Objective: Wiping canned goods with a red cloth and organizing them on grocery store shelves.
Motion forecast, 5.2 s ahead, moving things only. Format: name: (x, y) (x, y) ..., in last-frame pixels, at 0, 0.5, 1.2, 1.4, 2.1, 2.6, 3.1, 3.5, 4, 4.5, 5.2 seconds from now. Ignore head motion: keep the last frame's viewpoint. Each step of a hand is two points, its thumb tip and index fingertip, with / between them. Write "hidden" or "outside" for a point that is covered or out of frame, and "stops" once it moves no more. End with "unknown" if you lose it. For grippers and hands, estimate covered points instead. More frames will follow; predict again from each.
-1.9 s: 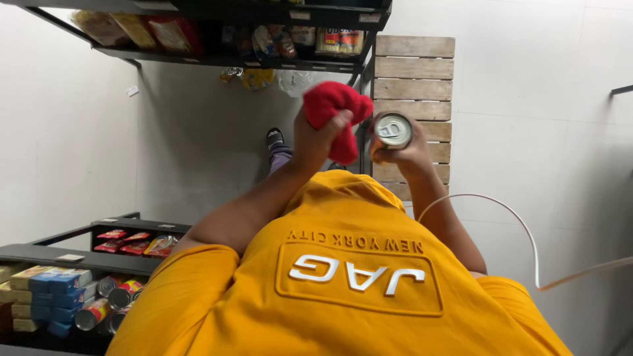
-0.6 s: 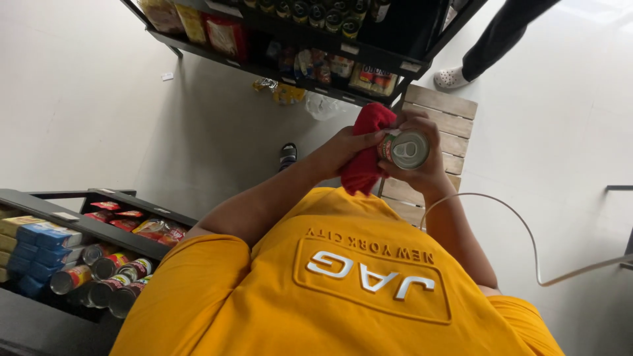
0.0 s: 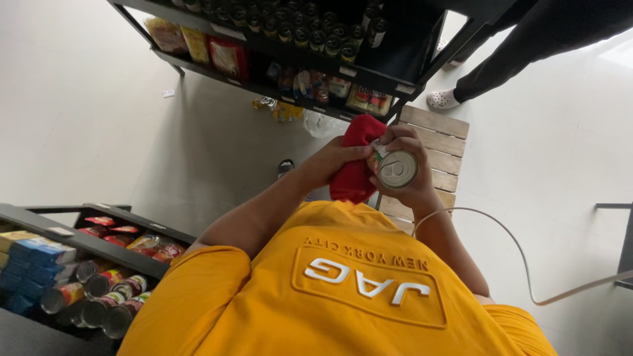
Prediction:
red cloth: (356, 160) (380, 163) (419, 176) (421, 190) (369, 157) (279, 107) (267, 103) (283, 114) (228, 84) (293, 87) (344, 54)
green-label tuna can: (394, 166) (425, 161) (463, 189) (472, 199) (415, 147) (303, 91) (286, 77) (285, 84) (295, 77) (308, 116) outside
left hand: (372, 150)/(373, 149) (397, 166)/(392, 156) (440, 170)/(439, 166) (447, 178)/(444, 176) (387, 142)/(388, 141) (289, 95)/(295, 91) (271, 81)/(285, 82) (280, 91)/(298, 95) (236, 76)/(232, 70) (307, 97)/(300, 58) (350, 40)/(350, 34)
right hand: (369, 178)/(390, 147) (392, 171)/(435, 142) (426, 183)/(477, 179) (430, 197)/(479, 184) (387, 163)/(419, 127) (281, 110)/(297, 69) (265, 101)/(280, 59) (265, 106)/(278, 67) (274, 105)/(292, 75) (292, 135)/(301, 97) (448, 18)/outside

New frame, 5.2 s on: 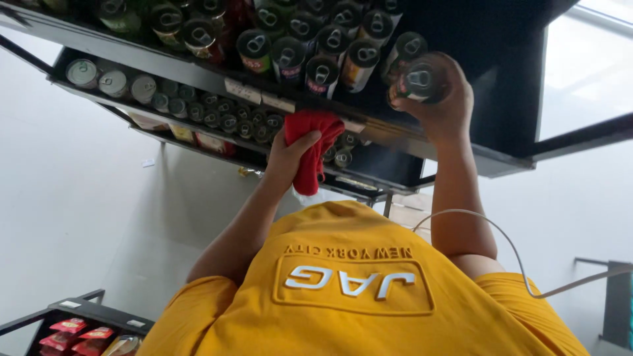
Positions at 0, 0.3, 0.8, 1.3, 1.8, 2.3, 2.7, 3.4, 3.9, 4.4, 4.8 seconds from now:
red cloth: (312, 146) (313, 153) (296, 140) (270, 130) (331, 143) (350, 160) (360, 155) (368, 162) (369, 163) (370, 177) (367, 181)
green-label tuna can: (415, 83) (404, 96) (394, 86) (394, 51) outside stops
green-label tuna can: (407, 51) (407, 51) (412, 29) hidden hidden hidden hidden hidden hidden hidden hidden
left hand: (315, 136)/(313, 127) (308, 143)/(305, 135) (295, 131)/(297, 119) (263, 120)/(268, 112) (333, 123)/(331, 127) (352, 133)/(348, 141) (358, 108)/(348, 94) (374, 92)/(378, 96) (378, 111)/(382, 113) (375, 117)/(362, 93) (376, 110)/(377, 91)
right hand: (395, 108)/(428, 59) (389, 121)/(404, 76) (380, 98)/(424, 46) (394, 59)/(407, 24) (363, 143)/(377, 118) (353, 173)/(360, 144) (361, 156)/(367, 144) (374, 166)/(367, 152) (379, 166)/(374, 151) (378, 177)/(372, 162) (377, 183)/(371, 166)

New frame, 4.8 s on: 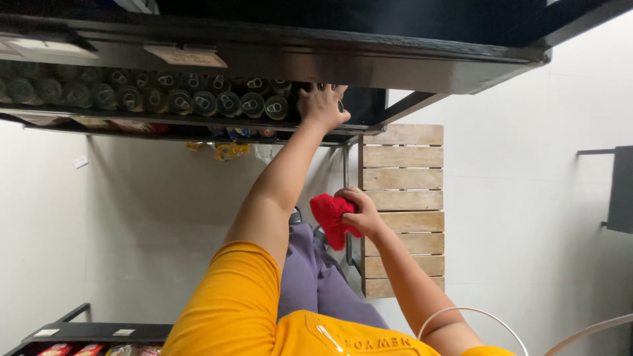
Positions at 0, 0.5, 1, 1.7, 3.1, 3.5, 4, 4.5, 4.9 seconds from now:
red cloth: (331, 218) (330, 223) (349, 223) (283, 262) (179, 235) (67, 252) (87, 312) (136, 307) (157, 315)
green-label tuna can: hidden (340, 102) (338, 103) (239, 249) (301, 62) (298, 78) (232, 77) (237, 113) (269, 104)
green-label tuna can: hidden hidden hidden hidden (286, 124) (289, 136) hidden hidden hidden
left hand: (343, 114)/(342, 91) (341, 111)/(352, 109) (345, 115)/(351, 95) (271, 261)/(244, 217) (192, 251)/(152, 166) outside/(44, 183) outside/(69, 324) (156, 318)/(121, 245) (169, 353)/(181, 279)
right hand: (342, 219)/(336, 199) (341, 225)/(334, 206) (366, 198)/(359, 199) (313, 181)/(277, 176) (324, 111)/(279, 105) (331, 107)/(286, 104) (350, 98)/(300, 98) (324, 105)/(259, 106) (317, 107)/(266, 116)

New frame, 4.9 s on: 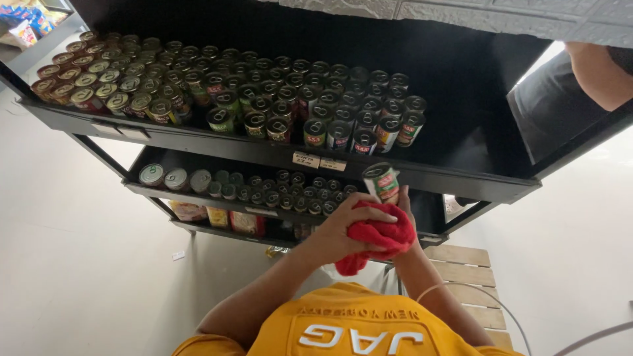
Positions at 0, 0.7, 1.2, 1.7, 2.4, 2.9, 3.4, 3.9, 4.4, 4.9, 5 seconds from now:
red cloth: (381, 235) (373, 242) (354, 208) (341, 214) (347, 238) (346, 256) (383, 251) (373, 173) (380, 173) (325, 158) (323, 163)
green-label tuna can: (382, 183) (380, 193) (394, 187) (345, 189) (365, 196) (383, 213) (434, 237) (436, 228) (389, 240) (421, 163) (415, 160)
green-label tuna can: hidden hidden (378, 220) (381, 184) (372, 217) (379, 233) (456, 222) (484, 212) (403, 192) (351, 173) (346, 177)
left hand: (387, 251)/(393, 219) (372, 263)/(387, 222) (355, 190)/(350, 172) (373, 222)/(347, 173) (363, 227)/(355, 192) (373, 208)/(368, 204) (402, 213)/(395, 217) (414, 223)/(400, 202) (397, 210)/(388, 167) (353, 187)/(341, 158) (352, 192)/(328, 157)
right hand: (408, 184)/(378, 189) (406, 194)/(379, 196) (411, 193)/(387, 195) (416, 180)/(383, 178) (399, 226)/(384, 201) (384, 250)/(391, 215) (498, 231)/(468, 205) (504, 219)/(477, 204) (381, 233)/(390, 200) (405, 163)/(430, 145) (395, 160)/(415, 149)

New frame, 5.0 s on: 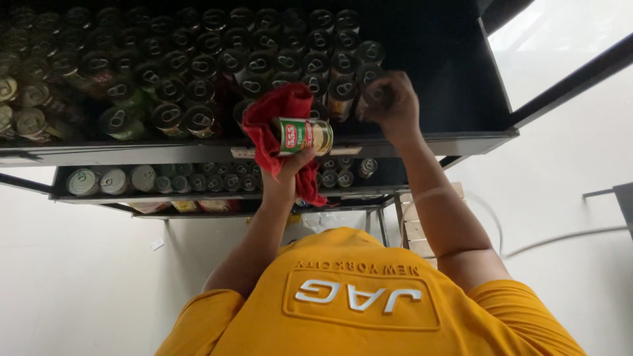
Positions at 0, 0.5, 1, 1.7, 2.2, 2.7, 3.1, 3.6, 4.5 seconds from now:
red cloth: (274, 127) (263, 128) (265, 129) (266, 132) (296, 131) (275, 146) (302, 117) (346, 166) (322, 140)
green-label tuna can: (369, 76) (361, 72) (361, 76) (367, 50) (358, 44) (358, 44) (358, 44) (358, 44) hidden
green-label tuna can: (370, 53) (363, 50) (365, 55) (370, 31) (364, 22) hidden hidden hidden hidden
green-label tuna can: (375, 101) (363, 102) (358, 104) (362, 81) (351, 74) stops
green-label tuna can: (304, 136) (295, 134) (296, 133) (297, 140) (320, 146) (352, 147) hidden hidden (378, 136)
left hand: (313, 152)/(278, 119) (304, 150)/(285, 133) (303, 149)/(287, 137) (302, 157)/(288, 139) (311, 169)/(302, 141) (280, 146)/(282, 122) (298, 131)/(265, 116) (367, 184)/(353, 171) (329, 147)/(310, 125)
right hand: (356, 104)/(377, 86) (363, 110)/(363, 65) (350, 124)/(355, 79) (356, 88)/(357, 52) (336, 177)/(332, 130) (333, 170)/(346, 147) (323, 170)/(329, 143) (333, 181)/(343, 164) (370, 143)/(383, 120)

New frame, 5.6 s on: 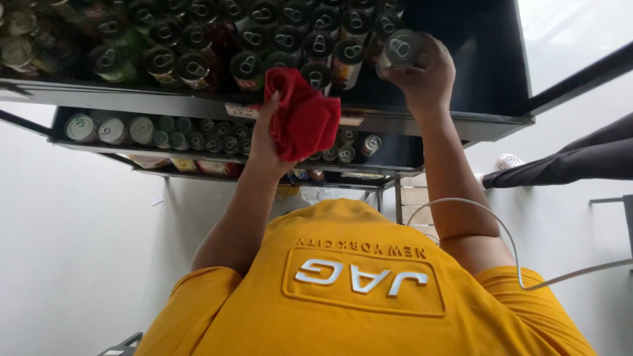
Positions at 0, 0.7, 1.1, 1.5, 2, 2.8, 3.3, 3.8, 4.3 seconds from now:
red cloth: (302, 119) (308, 144) (299, 166) (301, 192) (307, 196) (371, 193) (343, 180) (323, 160) (294, 151)
green-label tuna can: (400, 53) (370, 56) hidden hidden hidden (338, 47) stops
green-label tuna can: (370, 145) (370, 145) (370, 145) (370, 145) (328, 85) (300, 139) hidden hidden (395, 104)
left hand: (275, 98)/(296, 91) (286, 131)/(301, 126) (283, 143)/(288, 146) (285, 178)/(291, 178) (295, 187)/(296, 184) (389, 216)/(395, 189) (352, 193)/(355, 157) (328, 157)/(339, 167) (292, 142)/(284, 145)
right hand: (383, 72)/(408, 39) (380, 69)/(411, 41) (344, 168)/(337, 165) (345, 156)/(351, 138) (330, 122)/(343, 111) (354, 169)/(353, 142) (320, 234)/(326, 202) (320, 202)/(340, 156) (367, 97)/(405, 58)

